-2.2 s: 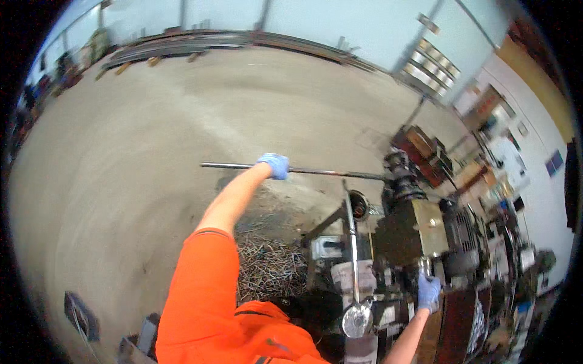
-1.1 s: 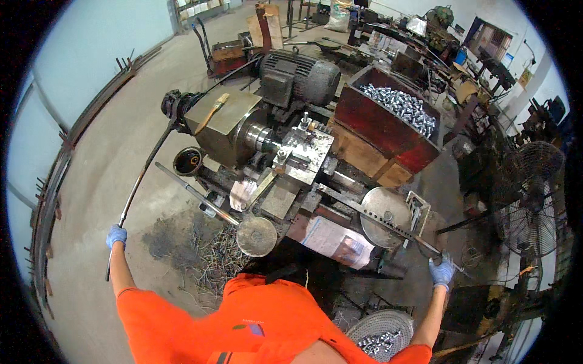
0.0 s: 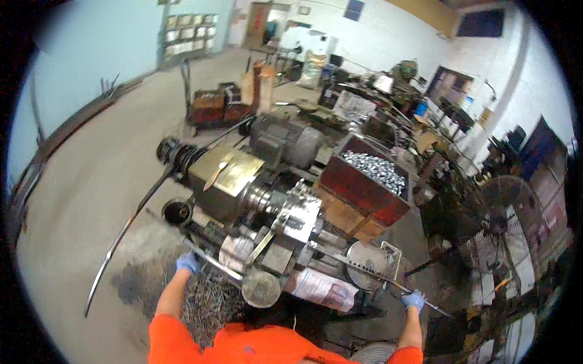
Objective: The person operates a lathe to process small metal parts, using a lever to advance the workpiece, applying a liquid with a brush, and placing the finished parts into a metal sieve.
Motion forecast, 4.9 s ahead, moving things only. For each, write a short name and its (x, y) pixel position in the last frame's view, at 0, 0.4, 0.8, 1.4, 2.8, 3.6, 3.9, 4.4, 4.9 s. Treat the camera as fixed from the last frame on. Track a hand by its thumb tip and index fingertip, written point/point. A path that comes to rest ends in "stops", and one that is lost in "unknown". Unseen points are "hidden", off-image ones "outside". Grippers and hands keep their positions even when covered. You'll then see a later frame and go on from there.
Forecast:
steel feed lever on disc: (419, 300) (423, 300) (427, 303) (431, 310) (397, 331) stops
left hand: (203, 260)/(198, 257) (199, 258)/(196, 255) (189, 244)/(187, 245) (157, 223)/(161, 226) (177, 221)/(176, 225) stops
right hand: (406, 295)/(417, 293) (402, 293)/(414, 291) (401, 292)/(412, 291) (401, 297)/(409, 297) (402, 362)/outside (400, 363)/outside (400, 363)/outside outside outside

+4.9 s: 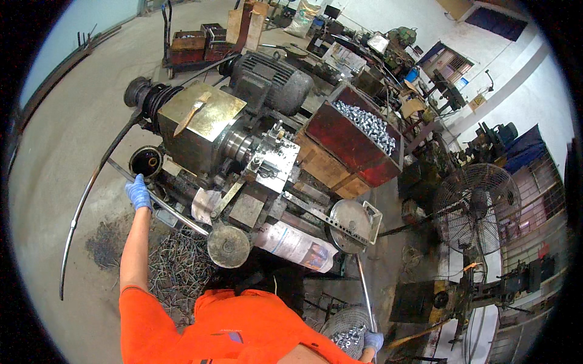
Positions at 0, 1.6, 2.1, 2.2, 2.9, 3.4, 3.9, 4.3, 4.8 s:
steel feed lever on disc: (367, 296) (364, 300) (362, 300) (362, 301) (395, 242) stops
left hand: (141, 173)/(141, 176) (140, 173)/(140, 175) (138, 172)/(140, 175) (138, 171)/(140, 176) (131, 187)/(136, 191) (164, 211)/(156, 209) (163, 218)/(158, 215) (148, 217)/(148, 216) (77, 181)/(76, 179)
right hand: (368, 332)/(374, 336) (359, 336)/(369, 339) (359, 327)/(367, 329) (358, 311)/(365, 314) (377, 244)/(391, 240) (334, 257)/(338, 255) (248, 211)/(256, 204) (249, 199)/(254, 196) (245, 165)/(257, 159)

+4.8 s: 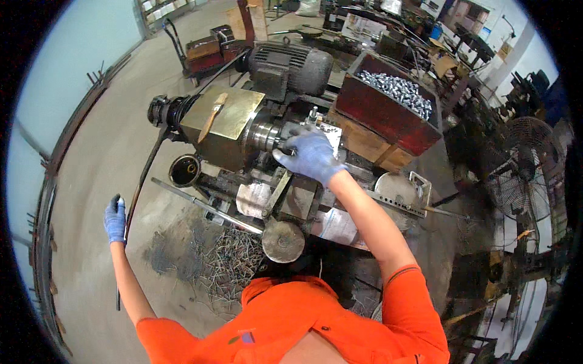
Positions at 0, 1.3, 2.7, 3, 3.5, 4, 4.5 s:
small metal part: (283, 143) hidden (387, 265) (408, 312) hidden hidden hidden
small metal part: hidden hidden hidden hidden hidden (374, 236) (331, 222)
left hand: (121, 202)/(120, 201) (208, 135)/(191, 118) (190, 129)/(182, 113) (223, 187)/(217, 184) (234, 195)/(231, 198) (321, 212)/(321, 221) (335, 220)/(329, 226)
right hand: (277, 156)/(290, 148) (326, 187)/(335, 167) (393, 266)/(397, 266) (406, 306)/(411, 309) (411, 301)/(415, 304) (369, 256)/(372, 248) (324, 241)/(330, 231)

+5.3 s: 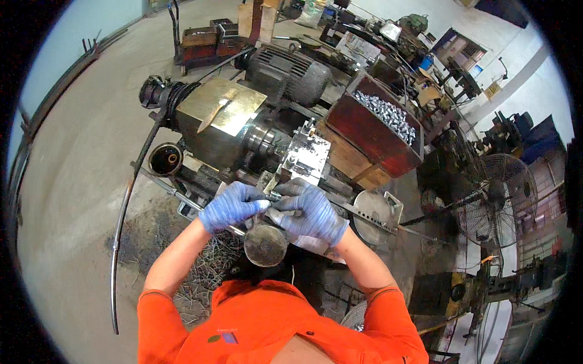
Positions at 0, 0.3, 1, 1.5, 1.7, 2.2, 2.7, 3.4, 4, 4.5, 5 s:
long steel clamping lever: (123, 209) (123, 209) (123, 208) (101, 176) (103, 171) (105, 190) stops
steel feed lever on disc: (423, 236) (423, 236) (423, 236) (423, 236) (423, 236) (423, 236) (418, 239) (394, 280) (391, 287) (388, 289) (385, 290)
small metal part: (269, 204) (280, 152) hidden hidden hidden (276, 146) stops
left hand: (268, 205)/(266, 208) (168, 185)/(165, 179) (124, 231)/(118, 235) (85, 198)/(84, 198) (90, 191)/(87, 187) (183, 212)/(180, 209) (152, 188)/(149, 185) (185, 172)/(179, 171) (184, 167)/(179, 165) stops
right hand: (274, 218)/(274, 208) (269, 164)/(282, 154) (261, 156)/(272, 148) (259, 157)/(277, 157) (258, 156)/(278, 154) (356, 195)/(363, 195) (409, 240)/(418, 232) (398, 304)/(404, 309) (396, 323)/(399, 327) (392, 324)/(396, 328) (390, 325)/(395, 330)

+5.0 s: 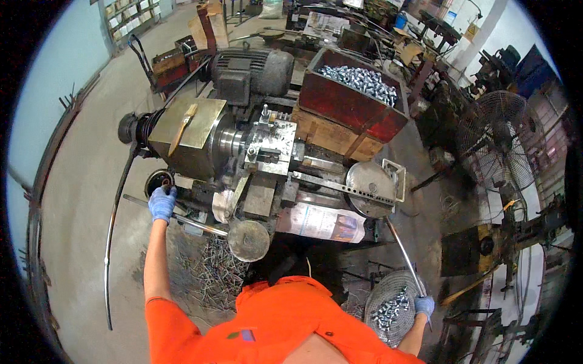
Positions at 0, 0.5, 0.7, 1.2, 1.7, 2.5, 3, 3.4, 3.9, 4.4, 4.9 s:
steel feed lever on disc: (407, 260) (405, 261) (406, 262) (403, 262) (402, 262) (401, 263) (401, 264) (401, 262) (424, 208) (429, 206) (429, 206)
left hand: (174, 188)/(168, 187) (174, 188)/(168, 188) (174, 187)/(168, 187) (173, 188)/(168, 187) (172, 187)/(166, 187) (173, 187)/(167, 187) (173, 188)/(167, 188) (172, 190)/(166, 190) (174, 190)/(170, 190) (184, 224)/(179, 224) (195, 230)/(192, 229)
right hand: (418, 297)/(425, 301) (417, 299)/(423, 302) (416, 299)/(423, 302) (414, 301)/(423, 304) (412, 303)/(421, 306) (410, 306)/(417, 308) (407, 306)/(417, 308) (399, 269)/(409, 268) (423, 207)/(431, 204) (391, 245)/(399, 245) (390, 234)/(395, 236)

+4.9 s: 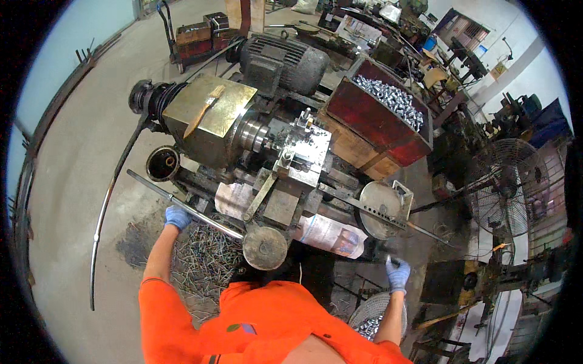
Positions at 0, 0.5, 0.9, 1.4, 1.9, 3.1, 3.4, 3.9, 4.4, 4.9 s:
long steel clamping lever: (106, 202) (106, 202) (121, 207) (128, 199) (124, 228) stops
wooden-handled brush: (203, 111) (203, 111) (203, 111) (203, 111) (203, 111) (221, 133) (208, 98) (207, 104) stops
small metal part: (271, 142) (271, 142) hidden hidden hidden (366, 253) (381, 266) hidden hidden hidden
small metal part: hidden hidden hidden hidden hidden hidden hidden hidden (386, 305) (331, 193)
left hand: (191, 216)/(187, 214) (125, 199)/(123, 195) (118, 223)/(115, 232) (131, 227)/(121, 229) (151, 173)/(140, 158) (226, 143)/(225, 134) (190, 122)/(187, 108) (208, 193)/(204, 190) (216, 198)/(212, 193) (199, 188)/(199, 181)
right hand: (389, 256)/(393, 258) (305, 163)/(312, 156) (252, 154)/(271, 145) (256, 149)/(274, 143) (365, 103)/(377, 102) (356, 248)/(360, 246) (376, 261)/(379, 262) (389, 313)/(387, 318) (385, 303)/(386, 311) (341, 208)/(346, 192)

